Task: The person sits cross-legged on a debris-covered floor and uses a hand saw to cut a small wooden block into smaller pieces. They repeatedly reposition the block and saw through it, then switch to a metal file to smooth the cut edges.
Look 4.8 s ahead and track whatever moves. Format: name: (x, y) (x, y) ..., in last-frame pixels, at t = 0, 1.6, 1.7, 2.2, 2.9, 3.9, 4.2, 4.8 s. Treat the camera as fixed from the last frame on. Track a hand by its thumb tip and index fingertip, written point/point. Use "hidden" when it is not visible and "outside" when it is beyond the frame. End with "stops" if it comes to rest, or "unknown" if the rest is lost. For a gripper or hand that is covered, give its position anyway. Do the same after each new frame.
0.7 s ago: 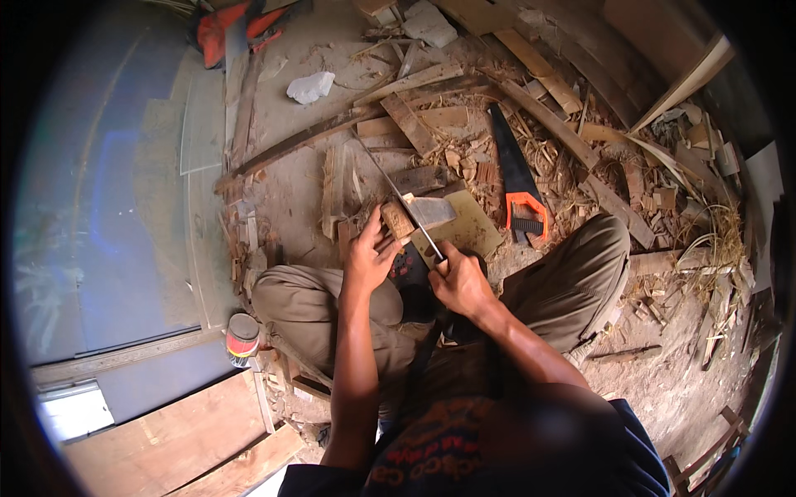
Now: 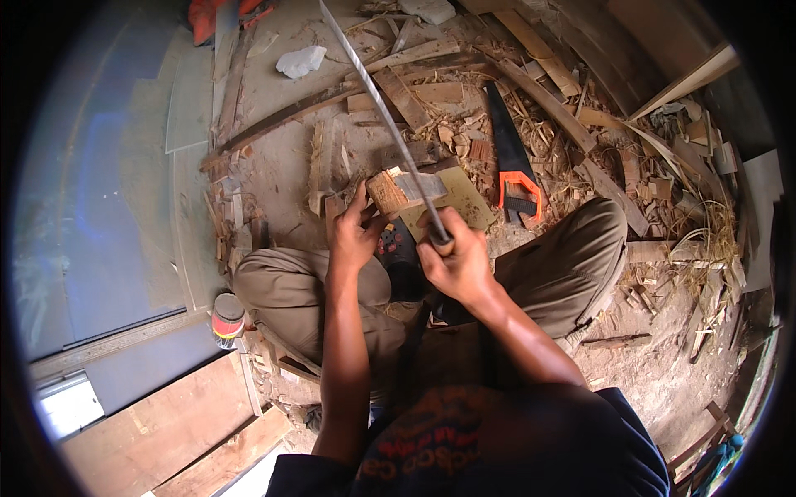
long machete with wooden handle: (400, 147) (391, 187) (390, 134) (391, 132) (458, 194) (404, 191) (398, 183) (438, 169)
wooden block with rough cut end: (404, 191) (400, 196) (397, 190) (398, 188) (379, 192) (403, 188) (397, 191) (395, 201)
left hand: (391, 216)/(365, 181) (385, 217)/(363, 181) (387, 213)/(362, 180) (387, 212)/(363, 179) (361, 212)/(338, 181) (393, 210)/(368, 176) (387, 212)/(362, 180) (383, 226)/(360, 190)
right hand: (425, 249)/(427, 230) (423, 244)/(427, 230) (423, 240)/(426, 219) (423, 243)/(427, 229) (458, 222)/(468, 218) (423, 247)/(427, 232) (424, 247)/(418, 238) (440, 227)/(438, 224)

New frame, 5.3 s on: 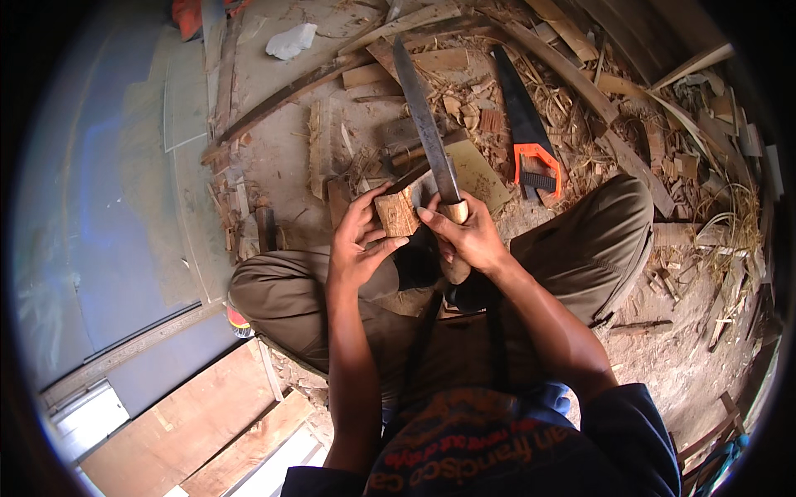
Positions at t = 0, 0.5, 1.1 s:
long machete with wooden handle: (435, 152) (437, 164) (442, 167)

